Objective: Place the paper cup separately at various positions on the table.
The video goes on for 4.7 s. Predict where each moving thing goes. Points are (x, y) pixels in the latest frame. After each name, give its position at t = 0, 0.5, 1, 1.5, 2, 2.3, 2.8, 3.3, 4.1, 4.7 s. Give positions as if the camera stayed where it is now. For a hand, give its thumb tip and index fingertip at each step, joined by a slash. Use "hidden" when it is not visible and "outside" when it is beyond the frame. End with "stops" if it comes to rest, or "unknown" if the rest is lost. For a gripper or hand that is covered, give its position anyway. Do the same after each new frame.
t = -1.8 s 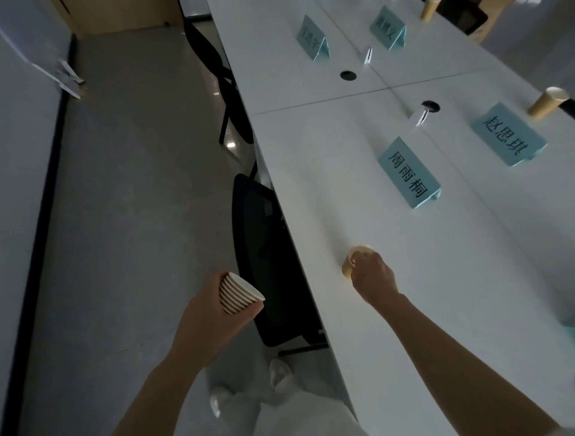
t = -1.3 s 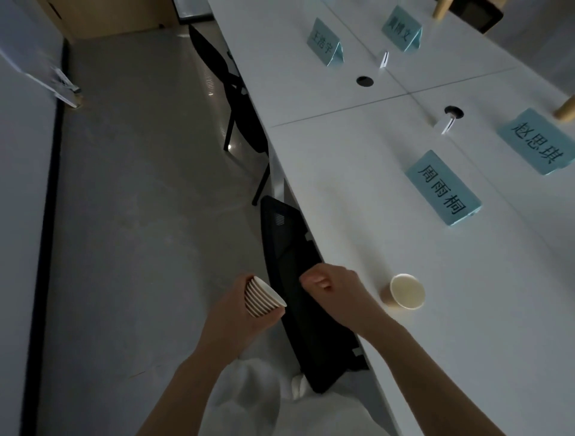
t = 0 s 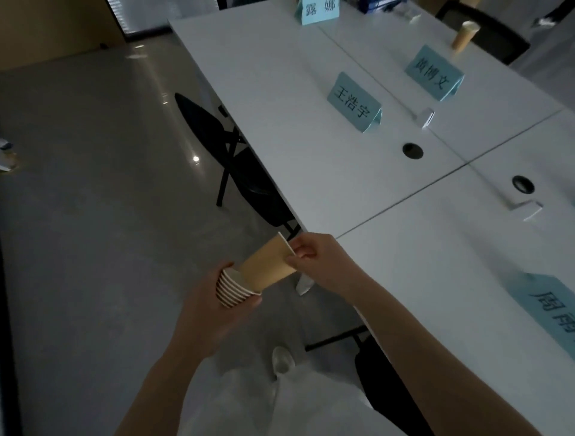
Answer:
stack of brown paper cups: (234, 289) (190, 190) (188, 142) (200, 121) (169, 98) (120, 73) (108, 34) outside outside (261, 55)
brown paper cup: (268, 262) (269, 159) (300, 133) (300, 126) (300, 126) (300, 126) hidden hidden hidden hidden
left hand: (257, 302)/(235, 264) (200, 184)/(184, 162) (197, 130)/(183, 113) (209, 104)/(196, 88) (174, 76)/(162, 67) (122, 40)/(110, 34) outside outside outside (265, 35)/(268, 37)
right hand: (288, 256)/(284, 251) (283, 165)/(282, 162) (301, 137)/(302, 139) (298, 112)/(299, 111) (214, 72)/(209, 70) (147, 47)/(144, 42) (97, 9)/(108, 14) outside outside (253, 38)/(259, 45)

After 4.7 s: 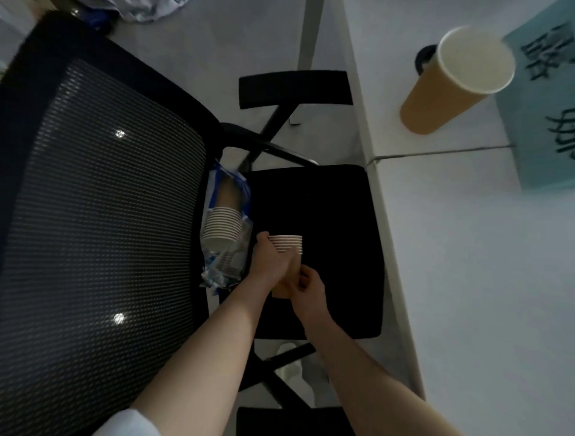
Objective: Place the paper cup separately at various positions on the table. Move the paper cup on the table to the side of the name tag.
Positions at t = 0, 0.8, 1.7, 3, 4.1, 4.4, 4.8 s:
stack of brown paper cups: (286, 263) (272, 266) (263, 271) (263, 271) (263, 271) (263, 271) hidden
brown paper cup: (454, 81) (454, 81) (448, 82) outside (574, 205) stops
left hand: (290, 246)/(267, 229) (277, 289)/(276, 276) (488, 363)/(435, 303) (516, 403)/(452, 347) outside outside unknown
right hand: (285, 282)/(297, 269) (321, 320)/(328, 290) (456, 139)/(482, 80) outside outside outside unknown

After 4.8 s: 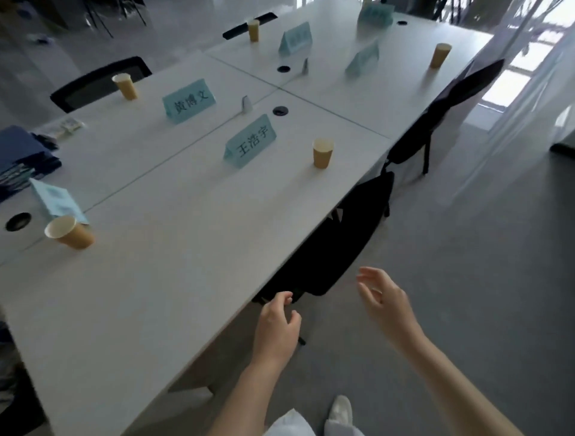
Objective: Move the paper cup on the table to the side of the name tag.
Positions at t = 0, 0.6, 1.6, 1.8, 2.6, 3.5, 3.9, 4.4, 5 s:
brown paper cup: (323, 153) (323, 153) (324, 149) (318, 134) (283, 113) (285, 115) (285, 115) hidden hidden
left hand: (296, 309)/(293, 292) (320, 221)/(309, 212) (331, 183)/(306, 183) (324, 175)/(301, 173) (304, 165)/(286, 161) (352, 166)/(335, 160) (437, 125)/(425, 120) (462, 86)/(455, 84) (448, 67)/(431, 64)
right hand: (361, 285)/(358, 273) (372, 188)/(372, 175) (330, 155)/(323, 138) (321, 141)/(317, 126) (281, 121)/(283, 103) (392, 123)/(388, 120) (464, 108)/(458, 104) (490, 67)/(485, 62) (466, 47)/(467, 36)

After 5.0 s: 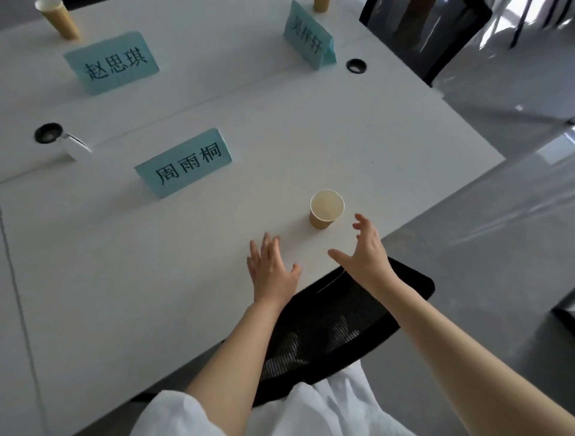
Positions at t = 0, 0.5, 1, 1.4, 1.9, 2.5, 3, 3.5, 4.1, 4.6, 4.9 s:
brown paper cup: (325, 209) (325, 209) (318, 186) (264, 137) (240, 129) (241, 137) stops
left hand: (295, 263)/(274, 236) (309, 252)/(276, 228) (287, 238)/(270, 230) (265, 223)/(241, 215) (264, 224)/(239, 216) (268, 222)/(245, 218) (398, 206)/(389, 200) (541, 178)/(529, 173) (515, 83)/(505, 82) (500, 25)/(487, 29) outside
right hand: (329, 250)/(357, 213) (327, 232)/(332, 188) (313, 201)/(319, 169) (259, 151)/(265, 123) (234, 143)/(242, 114) (344, 189)/(346, 174) (480, 196)/(475, 191) outside outside/(571, 68) outside outside

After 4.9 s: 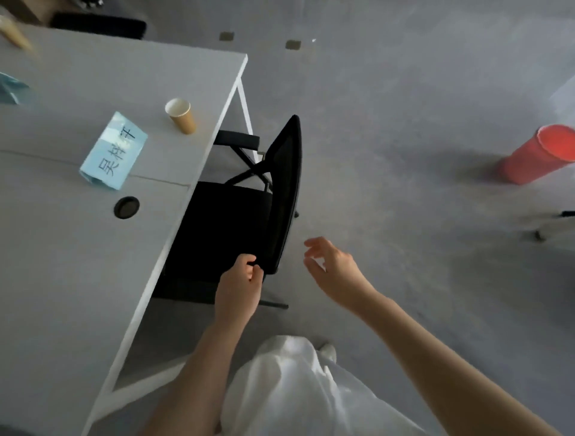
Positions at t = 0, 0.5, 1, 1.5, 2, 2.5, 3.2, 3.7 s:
brown paper cup: (181, 116) (181, 116) (181, 116) (181, 116) (179, 114) (151, 101) (130, 106) (132, 104)
left hand: (256, 264)/(254, 256) (247, 214)/(243, 213) (235, 151)/(228, 151) (225, 138)/(213, 145) (191, 148)/(168, 155) (173, 142)/(147, 150) (177, 146)/(150, 151) (204, 124)/(181, 122)
right hand: (306, 256)/(305, 243) (292, 154)/(286, 148) (245, 116)/(239, 115) (214, 101)/(208, 94) (192, 125)/(177, 106) (157, 116)/(152, 101) (150, 121)/(141, 107) (220, 90)/(213, 85)

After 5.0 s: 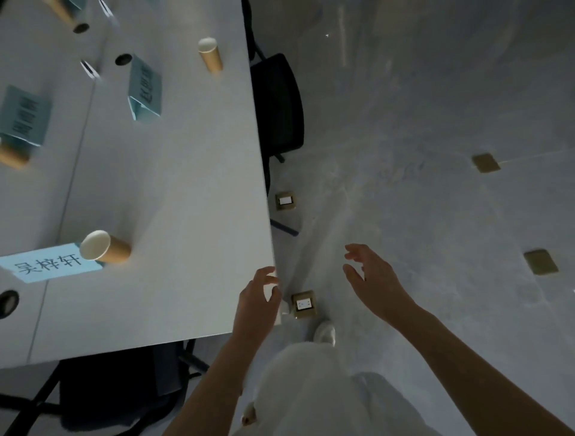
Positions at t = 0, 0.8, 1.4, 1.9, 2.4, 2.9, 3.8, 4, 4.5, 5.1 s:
brown paper cup: (209, 55) (209, 55) (209, 55) (209, 55) (209, 55) (205, 49) (146, 49) stops
left hand: (275, 287)/(275, 270) (324, 129)/(318, 123) (266, 102)/(259, 99) (244, 77)/(225, 79) (250, 76)/(230, 80) (240, 74)/(222, 83) (203, 84)/(187, 90) (203, 84)/(187, 90) (201, 81)/(187, 87) (259, 0)/(252, 1)
right hand: (345, 264)/(346, 246) (365, 100)/(360, 97) (284, 42)/(278, 41) (243, 29)/(235, 28) (226, 46)/(210, 42) (216, 54)/(199, 48) (154, 58)/(146, 51) (160, 58)/(150, 51) (227, 27)/(224, 31) outside

